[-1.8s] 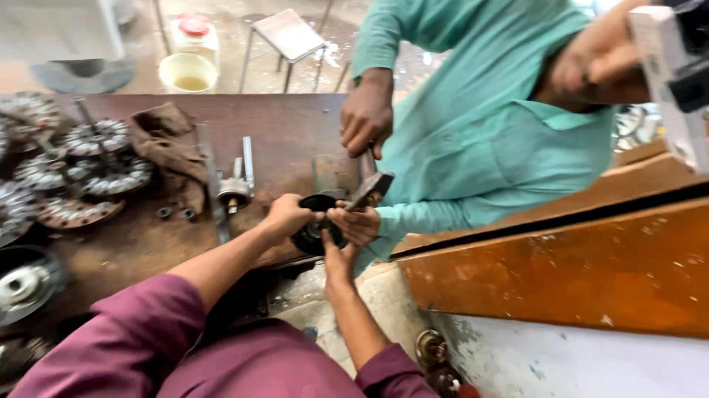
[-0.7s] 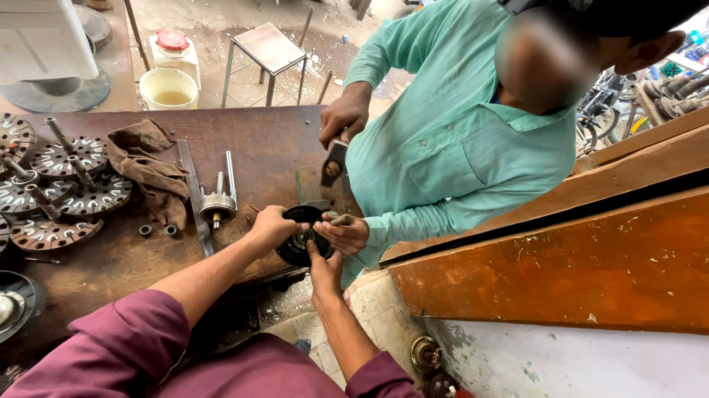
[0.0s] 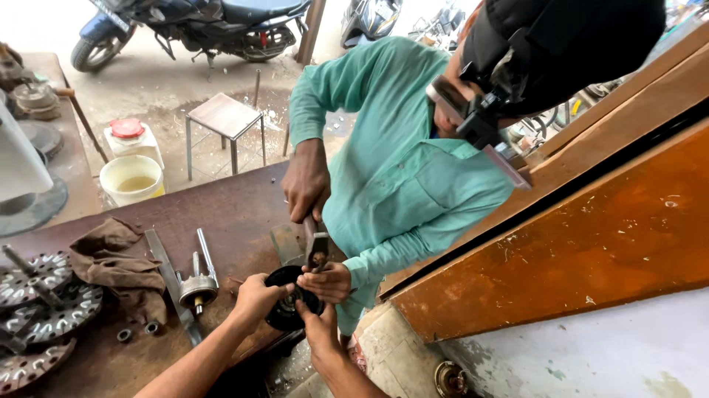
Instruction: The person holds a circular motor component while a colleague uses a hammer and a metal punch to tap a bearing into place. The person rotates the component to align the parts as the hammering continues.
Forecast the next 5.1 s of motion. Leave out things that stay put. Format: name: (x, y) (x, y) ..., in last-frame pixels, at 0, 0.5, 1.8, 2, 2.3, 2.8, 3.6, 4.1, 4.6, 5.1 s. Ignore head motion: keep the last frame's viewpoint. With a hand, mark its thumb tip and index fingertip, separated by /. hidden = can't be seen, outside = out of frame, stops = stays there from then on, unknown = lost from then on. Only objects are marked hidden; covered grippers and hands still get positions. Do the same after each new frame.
small black round motor cover: (290, 298) (288, 297) (303, 284) (303, 286) (308, 284) (300, 311) (298, 296) stops
left hand: (289, 287)/(282, 288) (288, 287)/(281, 290) (305, 275)/(291, 275) (306, 276)/(295, 275) (309, 279)/(299, 276) (291, 311)/(299, 292) (292, 295)/(296, 283) stops
right hand: (296, 302)/(303, 284) (294, 301)/(298, 284) (307, 292)/(316, 271) (309, 292)/(325, 272) (315, 291)/(323, 287) (312, 299)/(315, 278) (308, 297)/(323, 289) (307, 298)/(322, 287) (307, 298)/(320, 278) (307, 298)/(311, 282)

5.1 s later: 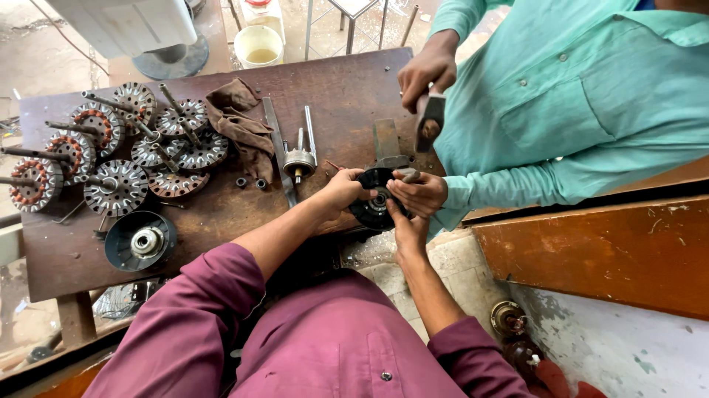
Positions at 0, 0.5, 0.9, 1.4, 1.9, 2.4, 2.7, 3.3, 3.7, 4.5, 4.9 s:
right hand: (387, 201)/(393, 186) (388, 200)/(399, 187) (387, 201)/(397, 184) (388, 201)/(406, 189) (392, 203)/(405, 186) (389, 203)/(404, 200) (390, 203)/(402, 196) (389, 205)/(397, 185) stops

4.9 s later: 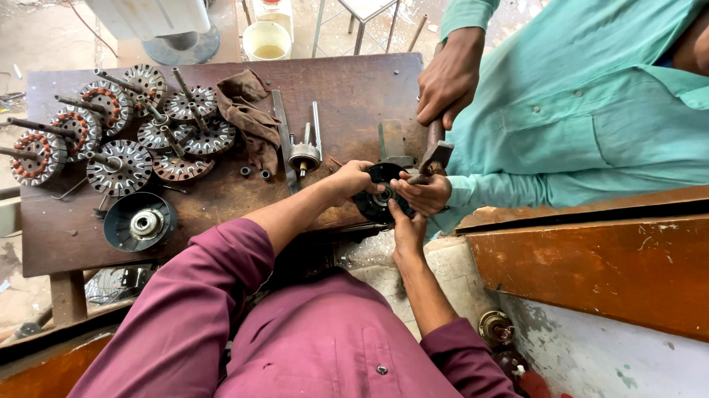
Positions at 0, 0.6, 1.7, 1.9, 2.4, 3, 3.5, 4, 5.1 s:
small black round motor cover: (381, 193) (382, 193) (384, 200) (387, 192) (385, 191) (385, 194) (384, 193) (387, 192) (198, 202)
deep black round motor housing: (140, 222) (140, 222) (140, 222) (140, 222) (140, 222) (140, 222) (140, 222) (140, 222) (126, 231)
left hand: (384, 189)/(387, 176) (382, 188)/(386, 173) (380, 196)/(384, 183) (383, 189)/(387, 176) (384, 188)/(389, 179) (386, 190)/(389, 178) (385, 188)/(387, 177) (384, 187)/(387, 174) (131, 248)/(146, 247)
right hand: (391, 201)/(400, 188) (391, 199)/(402, 189) (394, 201)/(404, 192) (399, 194)/(413, 180) (396, 195)/(412, 191) (394, 200)/(404, 182) (387, 206)/(402, 180) (389, 203)/(415, 196) (276, 214)/(280, 210)

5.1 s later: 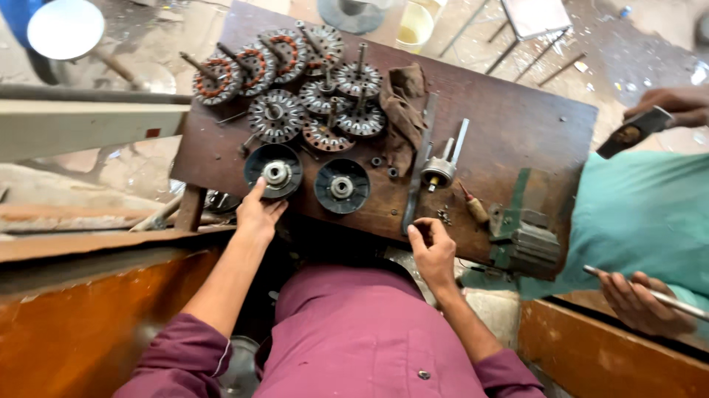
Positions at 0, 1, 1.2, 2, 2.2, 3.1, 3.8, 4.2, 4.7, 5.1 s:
deep black round motor housing: (274, 171) (304, 182) (309, 177) (369, 181) (440, 189) (555, 247) (506, 249) (505, 243) (524, 243) (521, 240)
thin metal punch: hidden hidden hidden (456, 115) (497, 208) (552, 274) (519, 260) (521, 251) (539, 260) (539, 254)
left hand: (262, 183)/(269, 186) (299, 219)/(302, 187) (303, 210)/(307, 176) (359, 193)/(358, 178) (410, 199)/(410, 179) (487, 241)/(489, 221) (465, 245)/(465, 231) (470, 240)/(472, 227) (489, 241)/(492, 230) (489, 234)/(490, 228)
right hand: (412, 227)/(415, 224) (420, 139)/(439, 139) (428, 133)/(444, 135) (483, 111)/(486, 109) (506, 221)/(534, 217) (556, 285)/(583, 289) (519, 260)/(525, 259) (521, 251)/(525, 251) (541, 259)/(545, 260) (537, 250)/(542, 252)

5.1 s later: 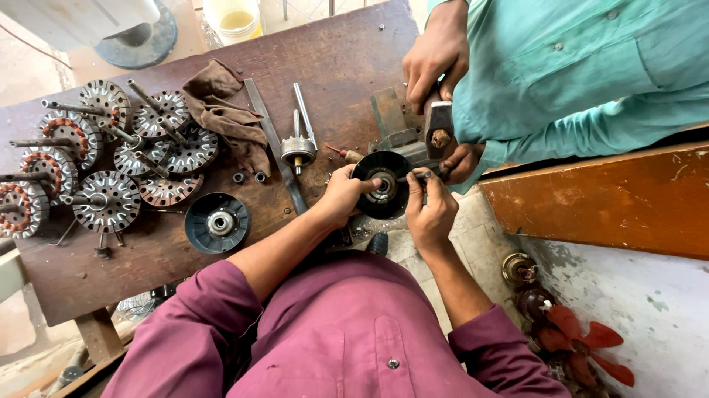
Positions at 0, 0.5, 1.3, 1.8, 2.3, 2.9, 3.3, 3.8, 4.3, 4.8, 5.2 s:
thin metal punch: (415, 176) (414, 174) (413, 175) (414, 172) (447, 192) (439, 181) (424, 182) (418, 178) (416, 177) (415, 178) (420, 186)
left hand: (379, 180)/(378, 172) (379, 178)/(378, 171) (382, 178)/(380, 172) (383, 176)/(382, 171) (380, 184)/(378, 171) (371, 192)/(373, 176) (373, 182)/(372, 168) (376, 175)/(376, 161) (374, 171)/(378, 162) (374, 172)/(378, 163) (382, 177)/(384, 166)
right hand: (411, 174)/(417, 172) (410, 173)/(415, 171) (409, 172)/(414, 170) (409, 171)/(414, 167) (467, 190)/(463, 184) (440, 180)/(446, 174) (420, 181)/(430, 178) (409, 177)/(416, 174) (408, 175)/(414, 173) (406, 174)/(412, 173) (412, 182)/(418, 178)

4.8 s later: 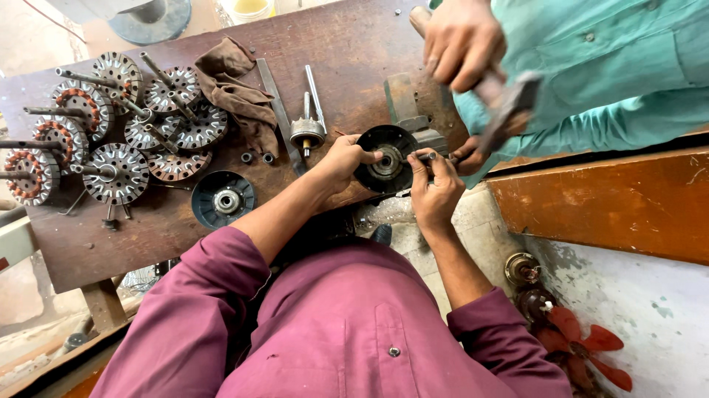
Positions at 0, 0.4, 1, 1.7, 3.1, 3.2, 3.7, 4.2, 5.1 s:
deep black round motor housing: (387, 159) (391, 165) (394, 162) (384, 157) (388, 162) (388, 176) (387, 163) (393, 167) (388, 176)
thin metal punch: (421, 159) (426, 167) (432, 176) (412, 160) (484, 147) (438, 163) (454, 169) (475, 177) (421, 177)
left hand: (380, 155)/(385, 146) (388, 159)/(390, 149) (387, 157)/(385, 141) (379, 152)/(378, 140) (381, 160)/(382, 148) (387, 167)/(391, 153) (374, 170)/(372, 152) (387, 173)/(384, 149) (382, 178)/(378, 163)
right hand: (412, 155)/(418, 154) (418, 162)/(424, 159) (429, 175)/(434, 171) (403, 160)/(409, 160) (460, 151)/(455, 144) (433, 155)/(427, 151) (419, 183)/(408, 192) (493, 172)/(486, 167) (417, 177)/(429, 174)

